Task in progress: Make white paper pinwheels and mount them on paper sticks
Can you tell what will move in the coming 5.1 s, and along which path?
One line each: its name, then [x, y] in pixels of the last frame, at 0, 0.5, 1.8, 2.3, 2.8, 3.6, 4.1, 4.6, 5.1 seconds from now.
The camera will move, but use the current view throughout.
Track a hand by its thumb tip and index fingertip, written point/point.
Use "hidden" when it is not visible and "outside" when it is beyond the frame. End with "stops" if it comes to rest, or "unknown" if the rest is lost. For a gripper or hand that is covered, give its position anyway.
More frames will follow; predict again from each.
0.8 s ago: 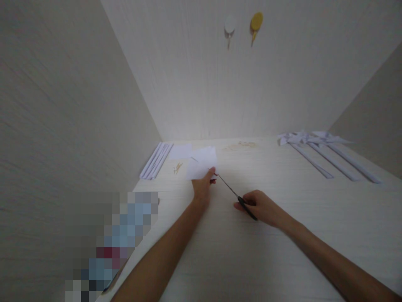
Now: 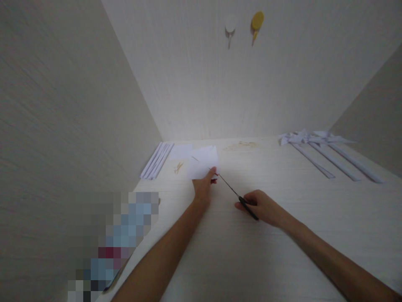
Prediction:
white paper square with diagonal cuts: [203, 163] [203, 163] [203, 162] [203, 162] [204, 162] [203, 162] [202, 163] [217, 167] [227, 172]
black-handled scissors: [240, 198] [240, 198] [240, 198] [240, 198] [240, 198] [240, 198] [240, 199] [250, 176] [250, 179]
left hand: [215, 168]/[210, 167] [216, 168]/[211, 168] [215, 168]/[210, 168] [215, 168]/[209, 168] [215, 167]/[209, 167] [215, 168]/[209, 167] [215, 168]/[208, 167] [230, 174]/[226, 180] [239, 182]/[237, 186]
right hand: [234, 206]/[251, 212] [233, 206]/[251, 212] [234, 205]/[252, 212] [234, 205]/[252, 213] [235, 206]/[252, 213] [234, 205]/[252, 213] [235, 208]/[253, 214] [238, 186]/[239, 190] [239, 184]/[242, 192]

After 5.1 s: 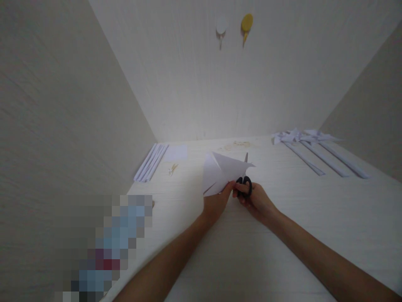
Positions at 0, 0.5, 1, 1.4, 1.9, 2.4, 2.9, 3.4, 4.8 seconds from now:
white paper square with diagonal cuts: [221, 172] [219, 170] [218, 169] [220, 169] [222, 168] [219, 168] [221, 168] [231, 176] [218, 172]
black-handled scissors: [244, 179] [244, 177] [245, 176] [245, 177] [244, 177] [245, 175] [251, 166] [257, 168] [247, 177]
left hand: [233, 182]/[231, 186] [230, 179]/[227, 184] [230, 178]/[227, 184] [232, 179]/[228, 185] [233, 180]/[230, 184] [229, 177]/[225, 181] [231, 180]/[227, 187] [236, 184]/[233, 182] [219, 172]/[215, 171]
right hand: [233, 184]/[236, 191] [233, 188]/[235, 187] [233, 188]/[234, 187] [233, 188]/[235, 190] [232, 191]/[237, 196] [234, 184]/[234, 189] [250, 174]/[252, 176] [243, 178]/[252, 187] [231, 185]/[232, 189]

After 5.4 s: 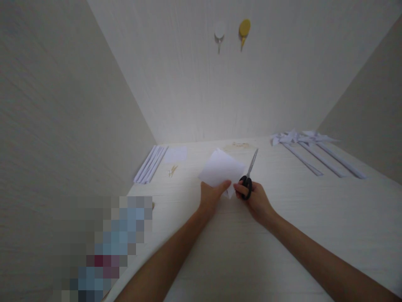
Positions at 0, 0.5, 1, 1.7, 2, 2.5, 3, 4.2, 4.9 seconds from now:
white paper square with diagonal cuts: [222, 170] [215, 168] [214, 168] [215, 169] [215, 168] [216, 168] [217, 168] [199, 168] [199, 168]
black-handled scissors: [248, 176] [249, 176] [244, 180] [244, 181] [244, 180] [245, 180] [246, 179] [234, 198] [234, 199]
left hand: [231, 181]/[227, 176] [227, 178]/[224, 178] [226, 177]/[223, 178] [227, 177]/[224, 178] [228, 177]/[225, 179] [228, 177]/[224, 178] [229, 178]/[226, 178] [210, 170]/[208, 173] [211, 170]/[208, 172]
right hand: [234, 185]/[238, 192] [233, 188]/[235, 187] [226, 193]/[230, 193] [226, 192]/[231, 192] [226, 192]/[230, 192] [227, 190]/[230, 192] [228, 188]/[231, 192] [227, 204]/[244, 219] [226, 204]/[243, 220]

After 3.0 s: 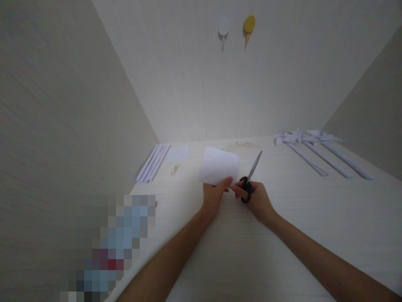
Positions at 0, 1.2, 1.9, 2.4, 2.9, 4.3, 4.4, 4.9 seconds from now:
white paper square with diagonal cuts: [219, 167] [201, 167] stops
black-handled scissors: [249, 179] [236, 198] stops
left hand: [232, 178]/[229, 178] [212, 169]/[210, 172] stops
right hand: [231, 188]/[233, 191] [229, 203]/[246, 219] [228, 204]/[245, 220] [228, 203]/[245, 219] [228, 203]/[245, 219] [227, 204]/[247, 217] stops

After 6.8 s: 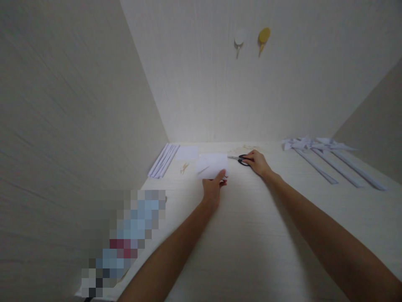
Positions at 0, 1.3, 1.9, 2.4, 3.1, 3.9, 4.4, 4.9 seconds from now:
white paper square with diagonal cuts: [213, 166] [224, 163] [221, 163] [220, 165] [234, 173] [234, 182] [236, 184] [234, 186]
left hand: [225, 170]/[223, 172] [235, 176]/[233, 179] [233, 174]/[229, 179] [231, 173]/[227, 179] [243, 184]/[237, 175] [232, 181]/[229, 183] [229, 175]/[228, 177] [221, 169]/[222, 175]
right hand: [242, 161]/[240, 159] [235, 180]/[236, 180] [235, 179]/[235, 178] [233, 184]/[235, 180] [242, 170]/[241, 170] [239, 174]/[241, 176] [244, 169]/[248, 175] [242, 171]/[244, 174]

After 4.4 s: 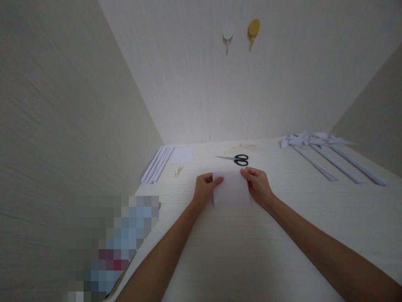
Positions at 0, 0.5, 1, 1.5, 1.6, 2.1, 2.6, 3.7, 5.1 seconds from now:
white paper square with diagonal cuts: [231, 187] [229, 189] [234, 179] [227, 180] [227, 181] [215, 174] [217, 174] [226, 177] [228, 182]
left hand: [224, 178]/[223, 180] [215, 172]/[217, 178] [227, 183]/[227, 179] [224, 178]/[223, 178] [227, 181]/[223, 179] [216, 174]/[212, 171] [217, 174]/[213, 172] [227, 181]/[224, 178] [228, 182]/[226, 183]
right hand: [240, 171]/[243, 177] [238, 173]/[240, 176] [247, 166]/[249, 168] [240, 169]/[243, 171] [240, 170]/[243, 170] [234, 185]/[232, 181] [232, 189]/[229, 186] [231, 180]/[230, 179] [228, 183]/[232, 183]

